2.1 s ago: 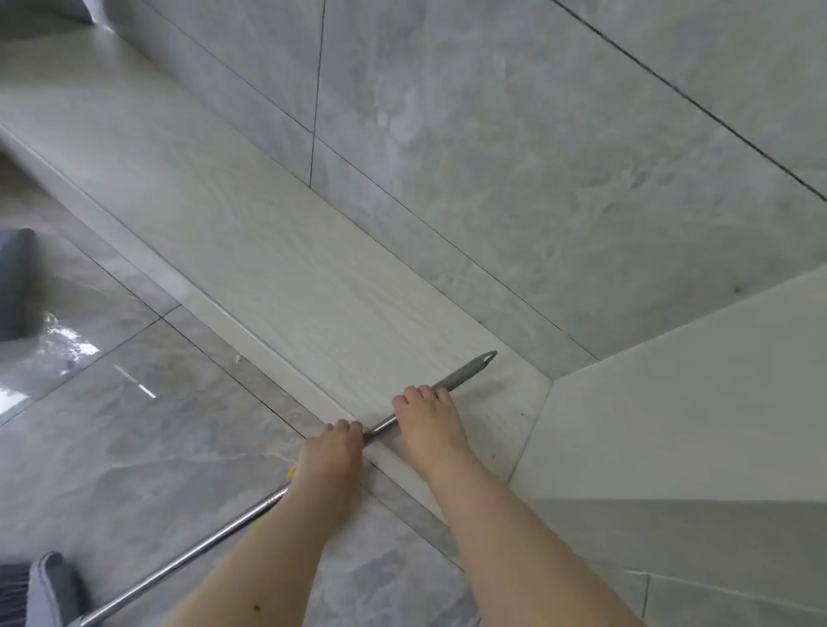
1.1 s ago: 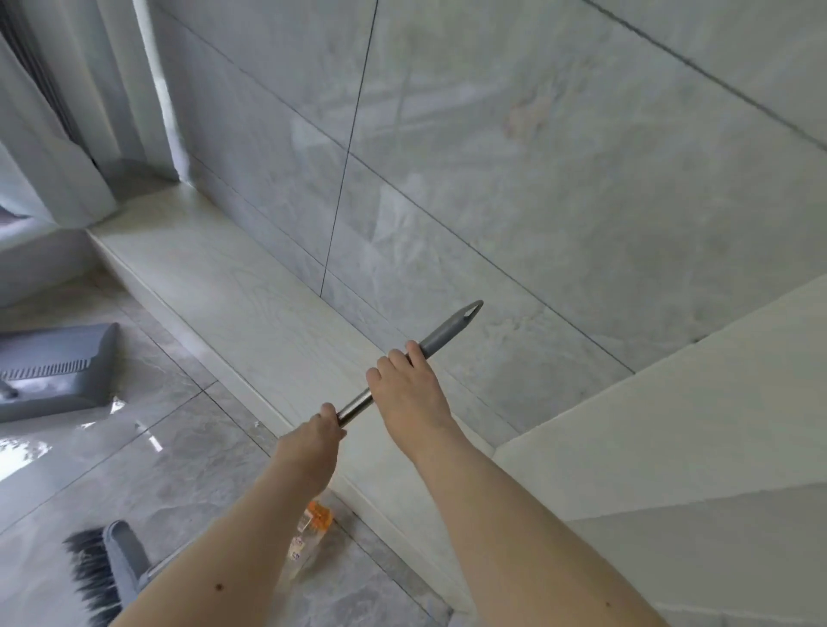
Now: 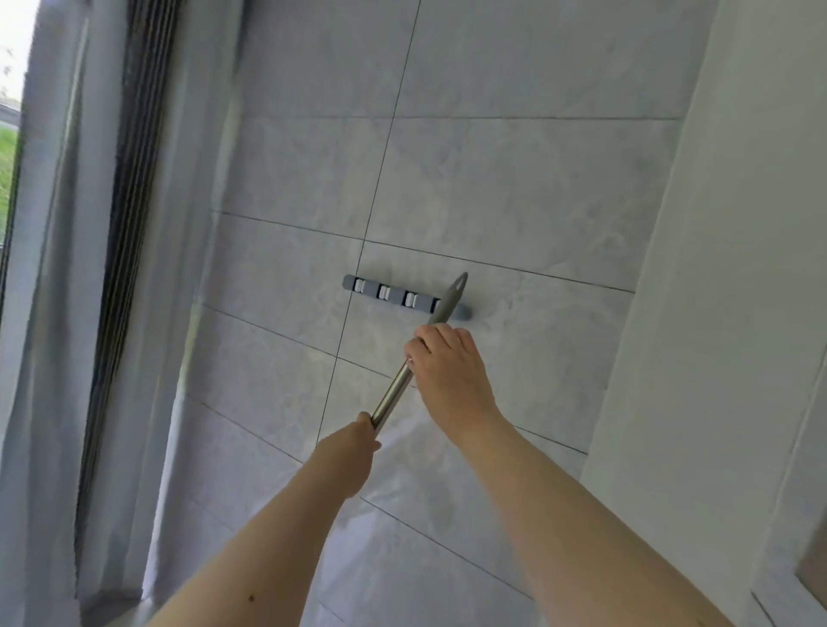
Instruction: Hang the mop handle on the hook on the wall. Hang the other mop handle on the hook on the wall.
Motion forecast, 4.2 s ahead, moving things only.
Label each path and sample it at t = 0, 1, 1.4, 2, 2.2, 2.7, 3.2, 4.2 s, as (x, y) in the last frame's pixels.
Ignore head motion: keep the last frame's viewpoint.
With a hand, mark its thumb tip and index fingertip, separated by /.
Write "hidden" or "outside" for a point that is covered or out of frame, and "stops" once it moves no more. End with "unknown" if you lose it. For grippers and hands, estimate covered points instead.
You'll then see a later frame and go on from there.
gray broom with steel handle: (385, 407) (392, 384) (424, 374) (424, 373) (422, 379) (445, 319) (410, 375) (410, 375)
left hand: (371, 447)/(363, 436) (422, 341)/(410, 343) (442, 337)/(431, 338) (440, 335)/(434, 339) (440, 336)/(432, 335) (427, 340)/(430, 341) (368, 319)/(374, 316) outside
right hand: (420, 363)/(411, 356) (436, 270)/(437, 281) (449, 265)/(453, 278) (452, 270)/(457, 280) (451, 272)/(454, 282) (456, 280)/(460, 280) (413, 282)/(410, 276) outside

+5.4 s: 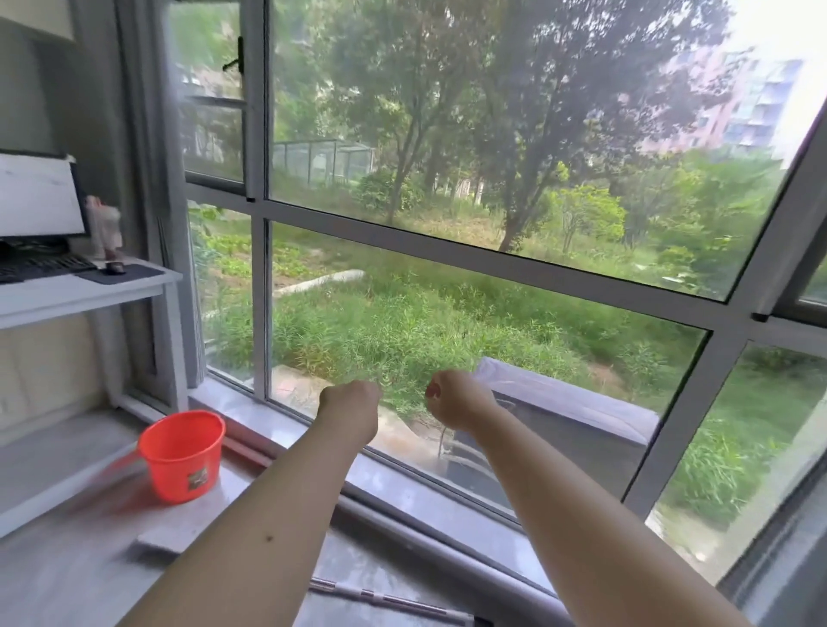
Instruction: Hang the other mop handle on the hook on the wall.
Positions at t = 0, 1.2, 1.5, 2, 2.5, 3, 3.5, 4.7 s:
white flat mop with steel handle: (355, 593) (355, 593) (355, 593) (355, 593) (308, 579) (310, 571) (360, 525) (460, 321)
left hand: (360, 413)/(365, 408) (317, 493)/(325, 492) (316, 518)/(325, 520) (321, 568)/(331, 562) (326, 584)/(331, 579) (328, 573)/(334, 565) (350, 530)/(353, 518) (460, 342)/(458, 343)
right hand: (438, 396)/(432, 401) (356, 490)/(354, 492) (351, 521)/(350, 523) (347, 567)/(345, 565) (341, 588)/(344, 580) (362, 585)/(361, 573) (377, 522)/(383, 518) (459, 296)/(459, 298)

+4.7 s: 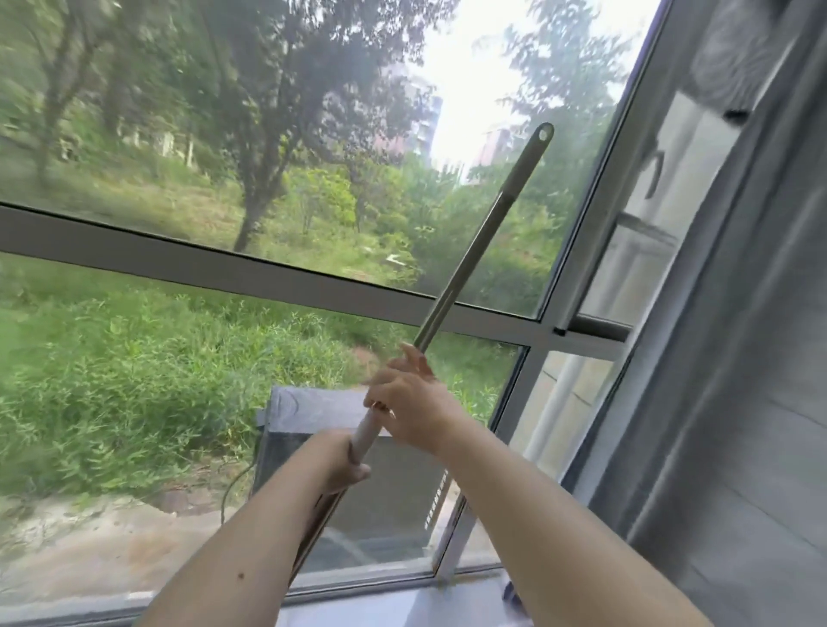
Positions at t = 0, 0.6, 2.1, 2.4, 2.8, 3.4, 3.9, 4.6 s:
white flat mop with steel handle: (366, 433) (700, 371) outside outside outside outside outside outside
left hand: (368, 468)/(355, 463) (636, 432)/(627, 400) outside outside outside outside outside outside
right hand: (372, 398)/(362, 395) (804, 233)/outside outside outside outside outside outside outside

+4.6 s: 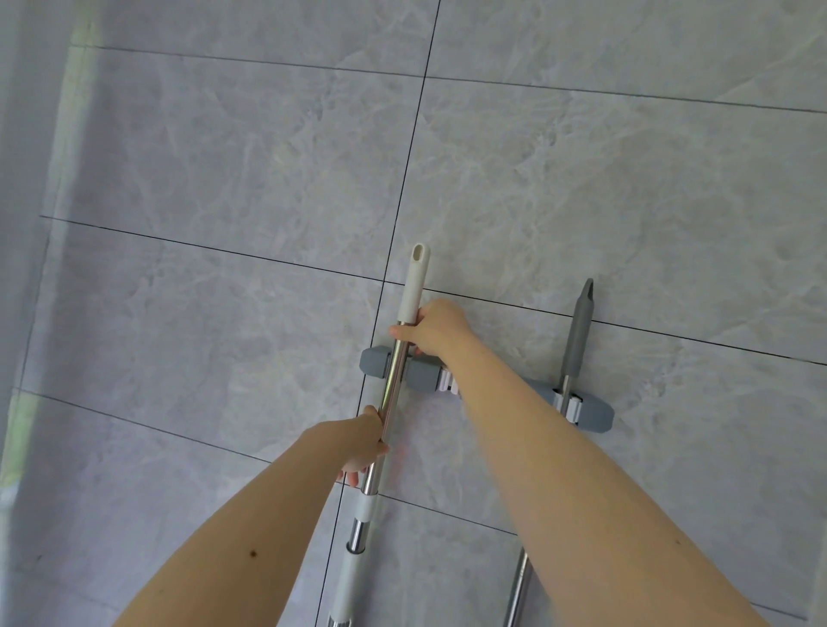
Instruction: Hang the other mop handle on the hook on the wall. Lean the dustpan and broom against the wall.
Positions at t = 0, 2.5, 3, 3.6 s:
white flat mop with steel handle: (366, 508) (366, 606) stops
left hand: (367, 451)/(374, 433) outside outside unknown
right hand: (385, 330)/(401, 334) (187, 579)/(192, 549) outside unknown

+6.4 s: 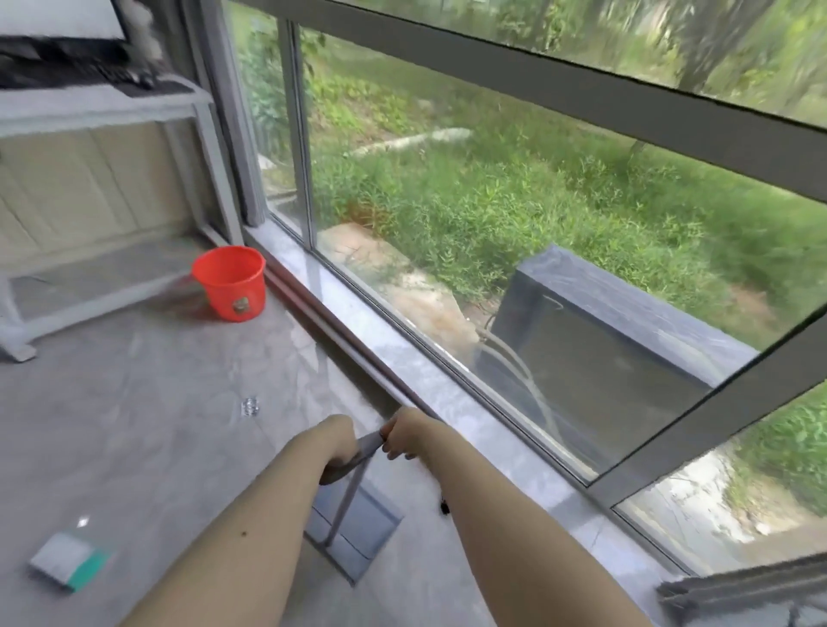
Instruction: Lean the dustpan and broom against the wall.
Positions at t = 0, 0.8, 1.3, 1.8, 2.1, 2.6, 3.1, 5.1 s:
gray long-handled dustpan: (342, 515) (218, 373) (205, 311) (181, 219) (211, 193) (235, 177) (268, 174) hidden
left hand: (356, 445)/(339, 463) (202, 297)/(206, 310) (178, 241)/(181, 251) (180, 163)/(182, 178) (194, 141)/(189, 149) (198, 124)/(199, 136) (195, 151)/(199, 163) (209, 284)/(194, 290)
right hand: (389, 448)/(385, 441) (246, 283)/(238, 288) (215, 251)/(214, 253) (197, 199)/(197, 185) (212, 177)/(215, 178) (211, 147)/(216, 154) (221, 166)/(224, 170) unknown

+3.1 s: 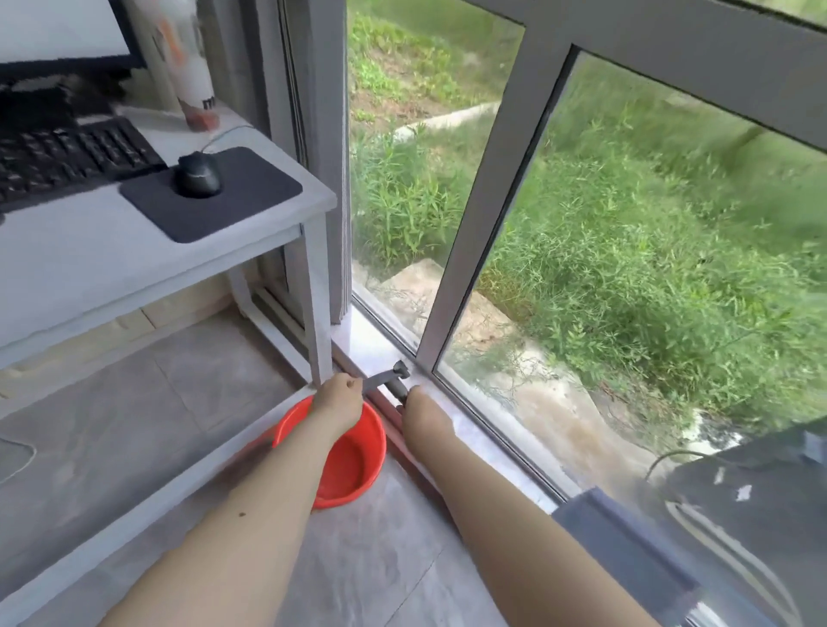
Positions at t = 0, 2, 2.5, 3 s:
gray long-handled dustpan: (614, 549) hidden hidden (365, 470)
red plastic bucket: (341, 456) (335, 451) (309, 460) (271, 473)
left hand: (350, 376)/(353, 393) (313, 492)/(288, 500) unknown

